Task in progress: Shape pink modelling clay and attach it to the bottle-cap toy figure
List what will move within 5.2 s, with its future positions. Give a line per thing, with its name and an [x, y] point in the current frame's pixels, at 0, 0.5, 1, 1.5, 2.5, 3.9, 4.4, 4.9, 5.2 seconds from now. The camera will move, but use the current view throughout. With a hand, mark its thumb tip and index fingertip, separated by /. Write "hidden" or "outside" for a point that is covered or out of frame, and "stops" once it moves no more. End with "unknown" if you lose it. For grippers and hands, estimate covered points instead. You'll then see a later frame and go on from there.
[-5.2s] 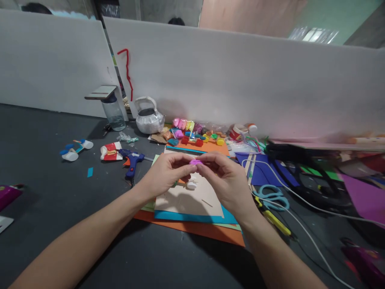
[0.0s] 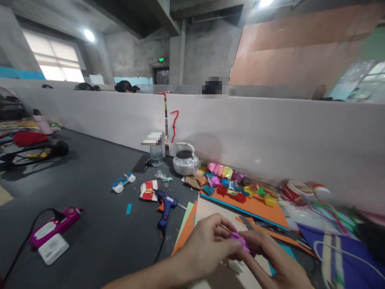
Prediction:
pink modelling clay: [240, 242] [250, 239] [243, 244] [246, 248] [239, 251] [247, 245] [247, 242] [245, 251] [241, 257]
left hand: [247, 248]/[238, 235] [241, 227]/[238, 234] [242, 230]/[239, 241] [250, 245]/[242, 246] [247, 235]/[245, 260] [257, 259]/[243, 240] [237, 230]/[230, 230] [255, 255]/[250, 248] [249, 243]/[239, 244]
right hand: [239, 245]/[235, 239] [261, 238]/[258, 238] [245, 253]/[243, 250] [240, 247]/[240, 244] [240, 252]/[235, 242] [242, 247]/[240, 241] [252, 243]/[254, 235] [239, 250]/[235, 235] [244, 256]/[234, 248]

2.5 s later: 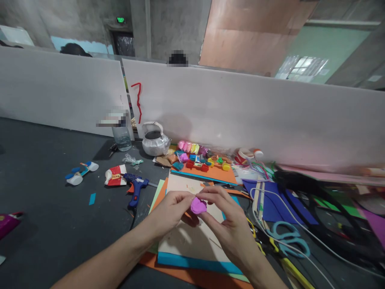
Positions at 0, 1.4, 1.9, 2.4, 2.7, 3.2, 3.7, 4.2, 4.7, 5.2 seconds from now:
pink modelling clay: [198, 206] [204, 200] [205, 198] [203, 205] [199, 210] [201, 201] [200, 203] [200, 200] [197, 199] [203, 200]
left hand: [204, 192]/[202, 211] [210, 208]/[202, 197] [197, 190]/[192, 192] [209, 206]/[207, 202] [205, 198]/[199, 201] [206, 203]/[201, 199] [201, 196]/[196, 197] [206, 202]/[202, 201] [198, 193]/[194, 193] [207, 205]/[203, 198]
right hand: [199, 207]/[195, 201] [200, 203]/[199, 199] [208, 198]/[210, 191] [198, 205]/[196, 195] [201, 209]/[195, 205] [202, 202]/[199, 201] [206, 207]/[203, 207] [201, 202]/[199, 199] [206, 204]/[200, 204] [201, 202]/[199, 201]

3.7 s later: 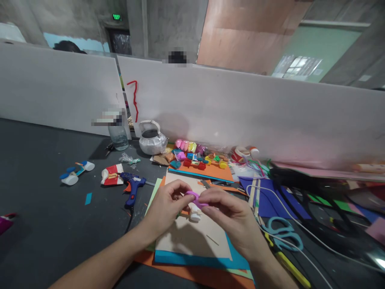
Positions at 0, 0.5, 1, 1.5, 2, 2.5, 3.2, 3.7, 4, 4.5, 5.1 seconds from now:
left hand: [198, 193]/[192, 194] [202, 198]/[199, 197] [194, 190]/[191, 190] [203, 201]/[199, 195] [196, 192]/[196, 191] [201, 202]/[195, 191] [201, 199]/[194, 194] [202, 197]/[199, 195] [202, 194]/[199, 198] [201, 191]/[196, 196] [197, 189]/[205, 188]
right hand: [202, 203]/[199, 204] [198, 199]/[195, 195] [202, 200]/[196, 201] [198, 198]/[196, 197] [198, 201]/[194, 203] [198, 195]/[197, 199] [198, 200]/[197, 192] [197, 204]/[193, 197] [197, 205]/[192, 195] [199, 205]/[194, 198] [192, 207]/[186, 184]

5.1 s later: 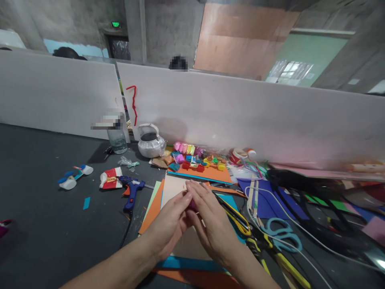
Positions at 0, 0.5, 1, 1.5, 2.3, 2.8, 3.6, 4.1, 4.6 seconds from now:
pink modelling clay: [192, 206] [187, 209] hidden hidden hidden hidden [170, 224] [204, 231] [214, 237]
left hand: [196, 191]/[204, 190] [181, 188]/[201, 186] [174, 185]/[200, 180] [166, 184]/[185, 177] [150, 174]/[172, 165] [155, 175]/[176, 167] [165, 182]/[187, 177] [206, 212]/[206, 200] [218, 227]/[216, 220]
right hand: [191, 209]/[185, 186] [185, 214]/[186, 183] [187, 203]/[182, 177] [163, 228]/[162, 191] [147, 258]/[150, 200] [141, 268]/[156, 198] [172, 226]/[167, 191] [201, 235]/[198, 222] [211, 236]/[208, 230]

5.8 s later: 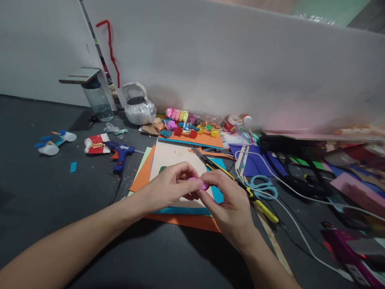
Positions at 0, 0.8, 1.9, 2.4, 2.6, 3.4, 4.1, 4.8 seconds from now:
pink modelling clay: [200, 184] [200, 185] [179, 161] [179, 164] [180, 165] [175, 148] [174, 155] [188, 208]
left hand: [207, 182]/[200, 183] [207, 185]/[200, 185] [192, 158]/[186, 163] [195, 166]/[189, 166] [194, 166]/[190, 166] [177, 140]/[175, 144] [186, 149]/[183, 156] [197, 212]/[203, 207]
right hand: [199, 185]/[197, 186] [199, 185]/[199, 188] [198, 204]/[194, 202] [207, 201]/[205, 204] [222, 186]/[221, 190] [212, 184]/[208, 187] [212, 192]/[210, 197] [220, 195]/[210, 186]

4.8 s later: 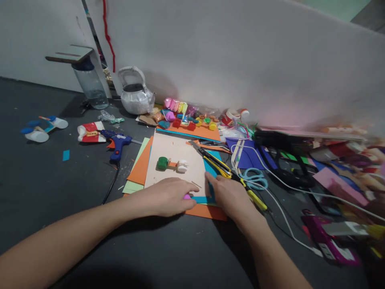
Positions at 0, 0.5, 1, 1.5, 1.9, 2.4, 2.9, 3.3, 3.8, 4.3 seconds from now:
pink modelling clay: [187, 197] [185, 201] [188, 190] [193, 183] [199, 182] [206, 183] [202, 184] [199, 184] [147, 154] [143, 172]
left hand: [196, 201]/[201, 196] [189, 205]/[186, 210] [203, 202]/[189, 201] [204, 190]/[197, 188] [205, 181]/[204, 181] [208, 180]/[200, 179] [211, 177]/[199, 175] [205, 190]/[199, 181] [155, 155]/[159, 154] [150, 173]/[149, 177]
right hand: [216, 186]/[207, 177] [216, 178]/[210, 171] [204, 179]/[197, 179] [206, 177]/[201, 170] [209, 177]/[204, 171] [202, 184]/[200, 179] [196, 190]/[195, 166] [199, 191]/[194, 179] [194, 190]/[187, 178] [198, 188]/[193, 184]

